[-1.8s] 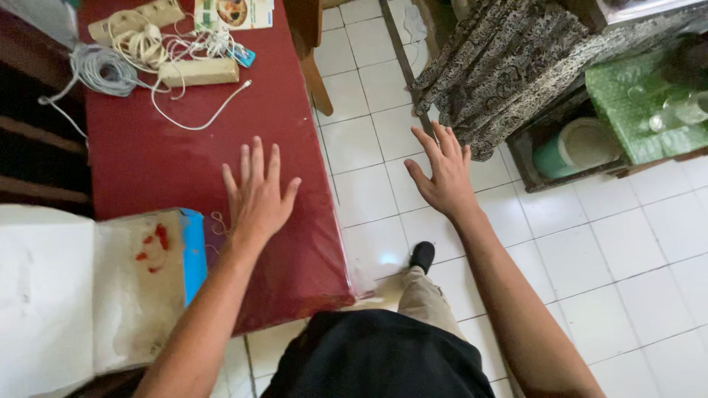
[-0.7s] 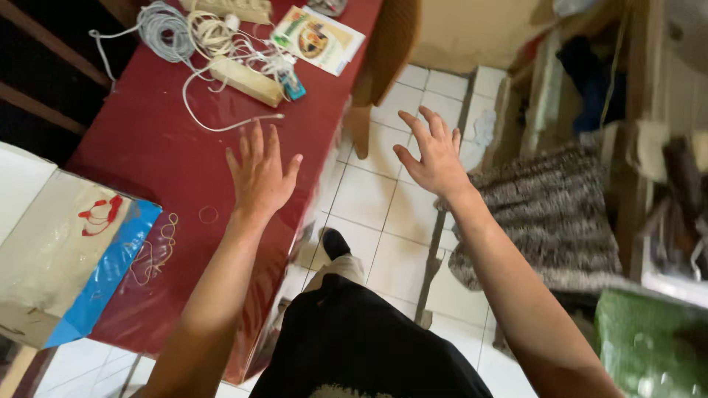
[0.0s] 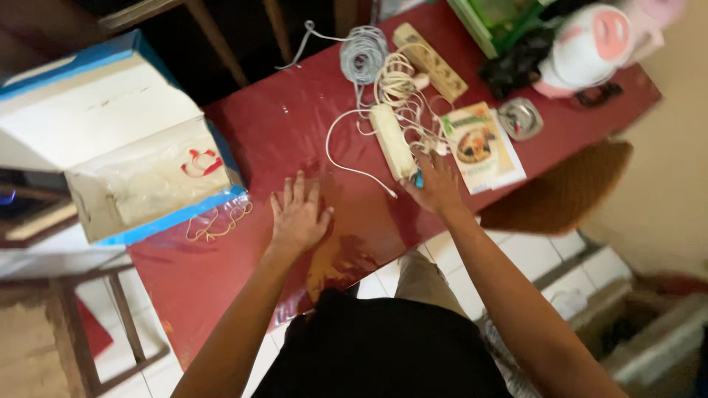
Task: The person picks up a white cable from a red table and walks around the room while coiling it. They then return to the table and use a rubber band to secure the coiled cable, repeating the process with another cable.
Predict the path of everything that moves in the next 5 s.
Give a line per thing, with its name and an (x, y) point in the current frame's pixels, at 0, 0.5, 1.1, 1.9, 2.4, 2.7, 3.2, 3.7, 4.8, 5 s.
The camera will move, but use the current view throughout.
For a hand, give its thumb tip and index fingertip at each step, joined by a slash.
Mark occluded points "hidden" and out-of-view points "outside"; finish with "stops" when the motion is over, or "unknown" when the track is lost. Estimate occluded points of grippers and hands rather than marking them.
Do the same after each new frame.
thin white earphone cable: (418, 130) (418, 130) (427, 138) (431, 262) outside outside outside outside outside outside
left hand: (331, 211)/(313, 179) (408, 211)/(392, 192) (405, 199)/(395, 175) (364, 240)/(366, 229) (276, 353)/(286, 341) outside outside outside outside outside
right hand: (404, 185)/(416, 149) (419, 177)/(419, 176) (412, 145)/(412, 132) (403, 194)/(394, 191) (347, 282)/(351, 285) (322, 260)/(327, 274) outside outside outside outside

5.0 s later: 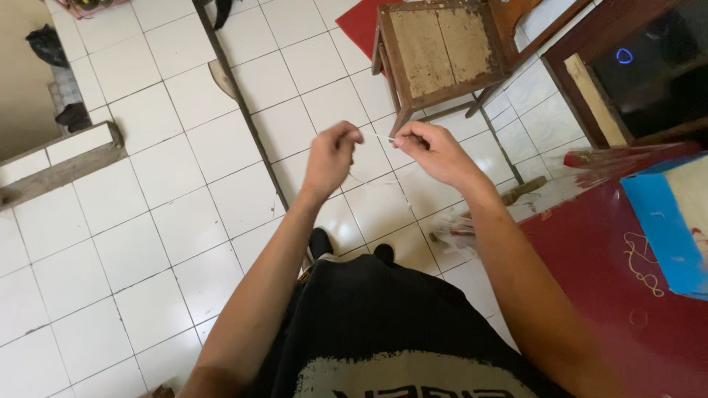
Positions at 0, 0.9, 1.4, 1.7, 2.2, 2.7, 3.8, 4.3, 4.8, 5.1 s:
thin white earphone cable: (376, 149) (348, 156) (354, 136) (362, 153) (422, 146) (405, 180) (407, 128) (347, 152) (305, 137) (301, 138)
left hand: (353, 136)/(357, 141) (300, 128)/(306, 133) (326, 119)/(325, 119) (352, 131)/(349, 143) (399, 169)/(399, 178) (405, 164)/(404, 169) (381, 154)/(384, 157) (338, 132)/(327, 132) (290, 136)/(291, 139) (284, 142)/(284, 143)
right hand: (400, 143)/(401, 151) (412, 159)/(407, 176) (375, 135)/(370, 151) (386, 142)/(375, 159) (441, 135)/(428, 127) (403, 196)/(396, 201) (416, 123)/(404, 115) (356, 157)/(357, 174) (314, 141)/(313, 147) (316, 134)/(308, 148)

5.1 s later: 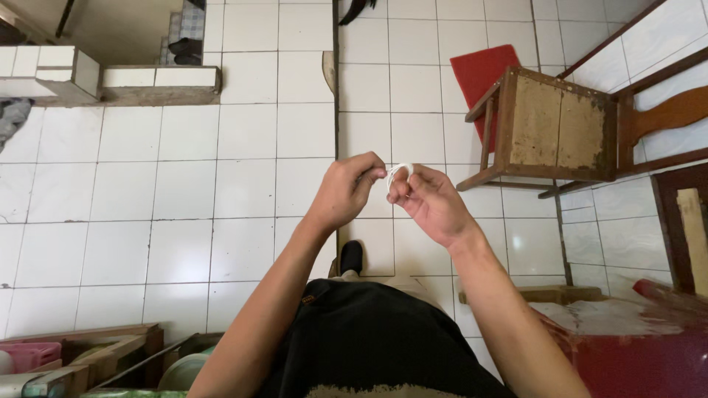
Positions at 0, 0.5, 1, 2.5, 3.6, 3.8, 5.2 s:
thin white earphone cable: (398, 172) (398, 156) (418, 170) (437, 116) (377, 90) (378, 62) (297, 9)
left hand: (380, 170)/(379, 171) (387, 172)/(388, 167) (370, 171)/(377, 151) (428, 111)/(428, 116) (370, 74)/(373, 76) (352, 69)/(367, 63) (291, 22)/(290, 20)
right hand: (414, 175)/(401, 185) (395, 164)/(389, 155) (422, 167)/(409, 167) (455, 109)/(447, 121) (385, 107)/(376, 120) (398, 53)/(386, 58) (303, 16)/(297, 15)

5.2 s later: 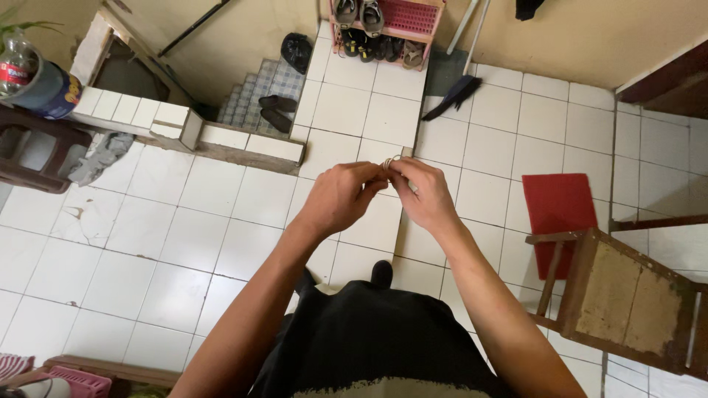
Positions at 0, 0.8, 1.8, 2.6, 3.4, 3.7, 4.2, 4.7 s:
thin white earphone cable: (389, 166) (397, 158) (376, 170) (406, 153) (359, 173) (312, 184) (233, 221) (186, 181)
left hand: (382, 181)/(381, 178) (374, 192)/(377, 189) (374, 183)/(369, 184) (366, 199)/(368, 198) (340, 193)/(343, 193) (299, 197)/(300, 193) (215, 205)/(222, 205) (181, 186)/(175, 175)
right hand: (392, 171)/(386, 165) (394, 162)/(386, 157) (385, 176)/(378, 176) (409, 154)/(402, 138) (361, 176)/(351, 164) (319, 196)/(321, 193) (248, 215)/(238, 227) (203, 181)/(203, 189)

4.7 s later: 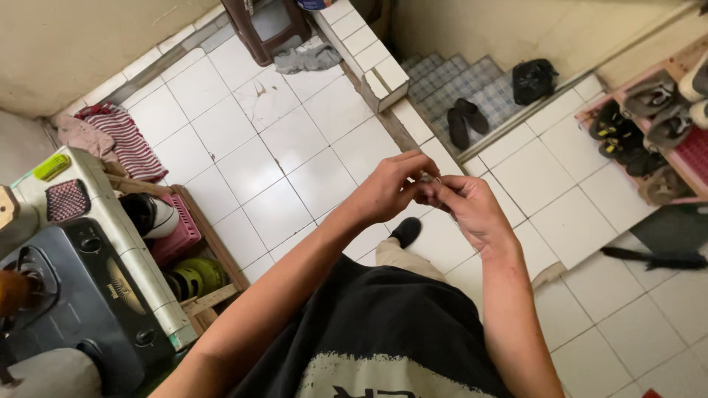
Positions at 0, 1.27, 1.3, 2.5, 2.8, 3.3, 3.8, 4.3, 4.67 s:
thin white earphone cable: (428, 180) (480, 29) (483, 28) (502, 118) (499, 149) (524, 157) (525, 169) (550, 204) (568, 226)
left hand: (428, 187)/(434, 177) (477, 18)/(487, 13) (481, 15)/(490, 12) (495, 118)/(504, 119) (495, 138)/(503, 144) (517, 147)/(517, 154) (523, 158)/(523, 163) (546, 190)/(541, 201) (567, 222)/(563, 220)
right hand: (434, 186)/(426, 190) (475, 35)/(494, 15) (474, 34)/(499, 10) (505, 120)/(508, 117) (499, 152)/(501, 149) (519, 146)/(541, 156) (526, 163)/(538, 170) (556, 197)/(573, 205) (565, 229)/(574, 231)

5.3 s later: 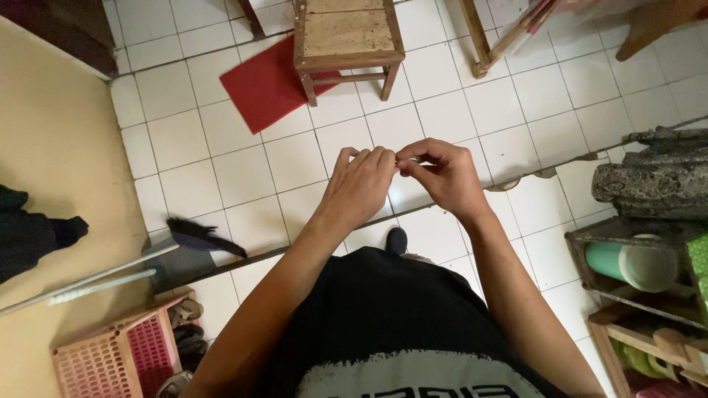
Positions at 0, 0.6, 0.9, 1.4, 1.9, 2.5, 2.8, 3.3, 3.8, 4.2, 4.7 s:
thin white earphone cable: (397, 164) (411, 171) (408, 165) (411, 158) (455, 158) (555, 114) (615, 46) outside outside outside outside
left hand: (390, 167)/(387, 168) (407, 173)/(398, 177) (408, 168)/(399, 173) (408, 161)/(405, 160) (443, 159)/(449, 159) (521, 117)/(530, 117) (595, 51)/(602, 51) outside outside outside outside
right hand: (403, 164)/(400, 156) (414, 178)/(415, 162) (413, 173)/(410, 160) (419, 162)/(419, 152) (461, 163)/(461, 152) (559, 112)/(563, 97) (617, 48)/(622, 39) outside outside outside outside

